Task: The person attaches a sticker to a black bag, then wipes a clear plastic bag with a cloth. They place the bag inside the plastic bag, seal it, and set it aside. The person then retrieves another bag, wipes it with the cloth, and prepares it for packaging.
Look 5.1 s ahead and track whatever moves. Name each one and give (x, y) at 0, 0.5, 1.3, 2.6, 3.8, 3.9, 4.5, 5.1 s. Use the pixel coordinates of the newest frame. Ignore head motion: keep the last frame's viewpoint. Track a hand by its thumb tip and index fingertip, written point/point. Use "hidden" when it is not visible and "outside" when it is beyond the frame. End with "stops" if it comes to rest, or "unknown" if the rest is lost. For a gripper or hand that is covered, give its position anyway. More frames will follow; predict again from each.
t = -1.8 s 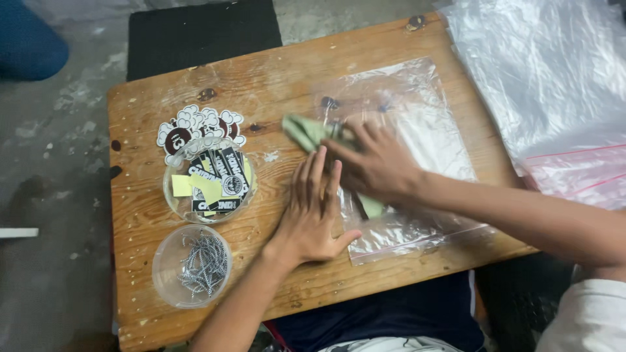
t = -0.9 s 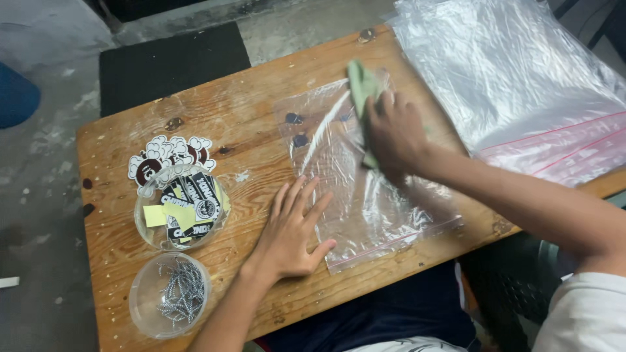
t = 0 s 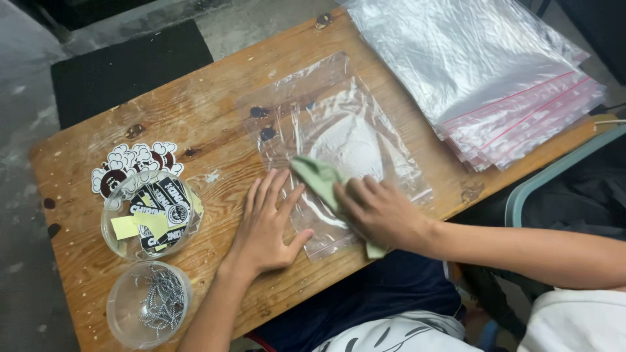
light green cloth: (330, 191) (334, 165) (223, 106) (371, 149) (292, 201) (310, 254) (451, 146) (465, 100)
clear plastic zip bag: (335, 154) (329, 157) (322, 154) (318, 155) (320, 157) (326, 153) (334, 166) (330, 178)
left hand: (311, 236)/(303, 187) (283, 216)/(297, 178) (323, 243)/(274, 175) (319, 243)/(300, 184) (288, 229)/(279, 174) (286, 225)/(284, 179) (289, 198)/(297, 207) (240, 140)/(257, 143)
right hand: (347, 214)/(335, 188) (350, 191)/(338, 167) (230, 115)/(225, 102) (387, 174)/(373, 149) (292, 209)/(275, 196) (319, 253)/(300, 249) (445, 125)/(419, 121) (463, 78)/(446, 69)

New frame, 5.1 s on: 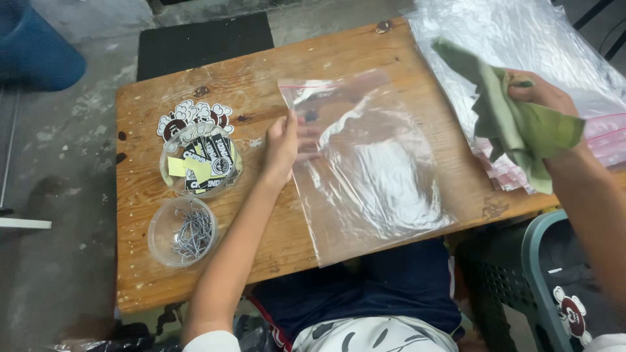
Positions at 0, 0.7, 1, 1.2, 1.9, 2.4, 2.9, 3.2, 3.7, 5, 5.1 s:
light green cloth: (511, 115) (341, 168) (311, 159) (315, 190) (290, 134) (306, 135) (383, 60) (324, 156) (396, 137) (307, 166) (282, 128)
clear plastic zip bag: (364, 166) (357, 150) (362, 153) (362, 150) (357, 147) (360, 149) (357, 153) (356, 154) (351, 155) (355, 149) (358, 151)
left hand: (293, 113)/(306, 120) (319, 155)/(301, 129) (299, 168)/(302, 153) (302, 164)/(308, 129) (332, 218)/(302, 143) (329, 220)/(305, 157) (329, 219)/(312, 151) (324, 204)/(312, 157) (324, 204)/(314, 159) (327, 219)/(303, 135) (324, 221)/(299, 138)
right hand: (512, 93)/(498, 84) (346, 155)/(323, 139) (325, 174)/(307, 154) (316, 220)/(301, 206) (299, 152)/(283, 130) (314, 161)/(294, 132) (381, 86)/(386, 61) (340, 188)/(325, 172) (396, 180)/(382, 148) (312, 179)/(299, 169) (297, 149)/(287, 133)

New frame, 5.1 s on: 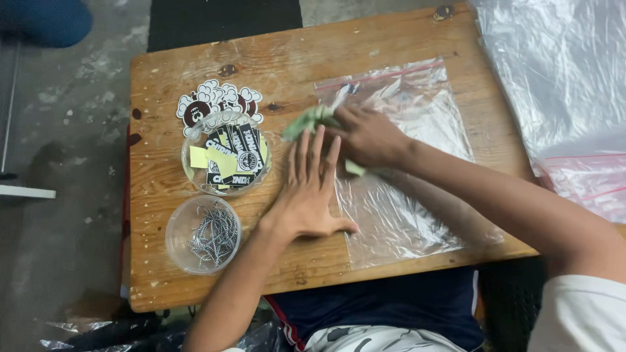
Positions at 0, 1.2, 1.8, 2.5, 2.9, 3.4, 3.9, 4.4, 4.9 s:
light green cloth: (319, 127) (428, 211) (352, 230) (378, 72) (535, 113) (612, 103) stops
clear plastic zip bag: (406, 164) (395, 167) (398, 161) (395, 165) (394, 169) (408, 185) (381, 127) (388, 130) (387, 139)
left hand: (357, 236)/(339, 142) (360, 236)/(343, 156) (359, 202)/(341, 158) (359, 223)/(344, 144) (354, 199)/(362, 165) (387, 178)/(384, 181) (323, 129)/(307, 121) (378, 225)/(372, 218) (383, 235)/(371, 222)
right hand: (331, 149)/(322, 130) (446, 244)/(426, 222) (361, 243)/(355, 236) (374, 116)/(380, 82) (557, 88)/(545, 87) (528, 206)/(507, 141) (487, 146)/(480, 143) (466, 157)/(473, 146) (433, 200)/(442, 199)

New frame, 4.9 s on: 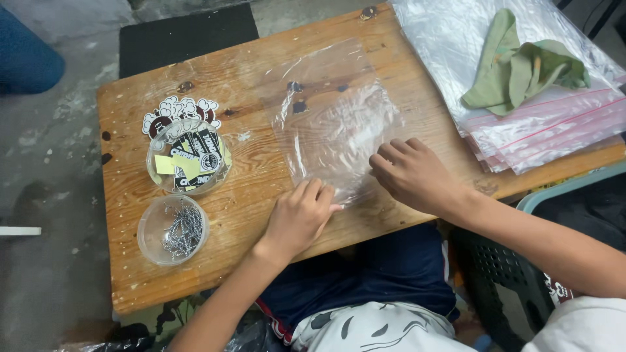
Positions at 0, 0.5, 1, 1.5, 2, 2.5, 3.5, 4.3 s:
clear plastic zip bag: (337, 127) (338, 132) (346, 141) (336, 131) stops
black bag with skull tag: (582, 249) (582, 249) (582, 249) (582, 249) outside (573, 241) (360, 165) (428, 167)
left hand: (338, 208)/(324, 197) (299, 217)/(295, 194) (337, 236)/(296, 201) (564, 266)/(559, 257) (608, 252)/(594, 244) (548, 170)/(534, 166) (331, 137)/(312, 149) (350, 208)/(340, 199)
right hand: (375, 169)/(381, 167) (423, 185)/(424, 169) (436, 211)/(441, 180) outside outside outside (397, 161)/(386, 121) (444, 187)/(459, 167)

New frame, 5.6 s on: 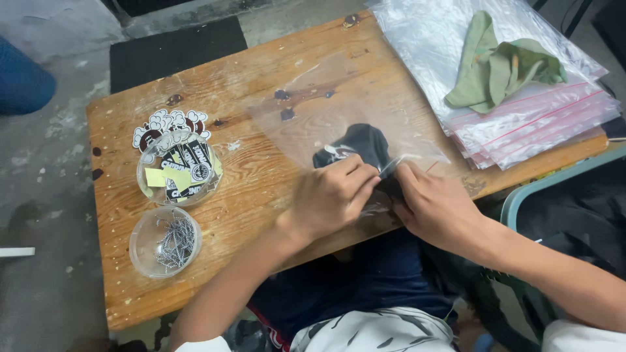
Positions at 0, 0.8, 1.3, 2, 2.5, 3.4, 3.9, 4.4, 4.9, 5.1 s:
black bag with skull tag: (367, 176) (350, 177) (350, 179) (340, 157) (336, 140) (336, 132) stops
small sticker with round logo: (201, 172) (201, 172) (201, 172) (201, 172) (201, 172) (201, 172) (201, 173) (191, 170) (346, 148) (404, 179)
left hand: (376, 176)/(373, 178) (348, 222)/(328, 198) (366, 267)/(339, 206) (324, 234)/(331, 210) (335, 219)/(318, 203) (275, 239)/(269, 227) (148, 226)/(154, 214) (158, 203)/(161, 191) (353, 237)/(352, 190) (346, 205)/(351, 195)
right hand: (400, 205)/(406, 185) (377, 236)/(385, 171) (408, 224)/(401, 160) (424, 210)/(400, 174) (409, 186)/(404, 175) (293, 194)/(295, 180) (202, 170)/(198, 162) (187, 169)/(167, 152) (349, 160)/(345, 155) (405, 186)/(404, 183)

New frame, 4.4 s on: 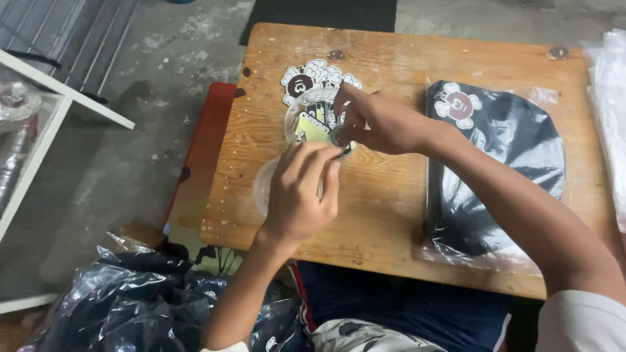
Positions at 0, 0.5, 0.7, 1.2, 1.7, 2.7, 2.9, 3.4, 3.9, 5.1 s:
clear plastic zip bag: (491, 176) (494, 172) (504, 171) (528, 172) (508, 174) stops
small sticker with round logo: (341, 135) (527, 195) (572, 259) (474, 158) (471, 135) stops
left hand: (336, 162)/(344, 152) (467, 280)/(496, 236) (486, 249)/(501, 243) (522, 241)/(518, 241) (471, 263)/(492, 238) (467, 245)/(477, 234) (470, 244)/(477, 233) (472, 245)/(479, 237) stops
right hand: (347, 134)/(339, 110) (548, 215)/(543, 207) (591, 272)/(592, 268) (476, 202)/(477, 172) (486, 272)/(501, 221) (589, 271)/(602, 285) (588, 273)/(598, 286) (594, 266)/(603, 279) (582, 268)/(594, 278) (578, 270)/(585, 276)

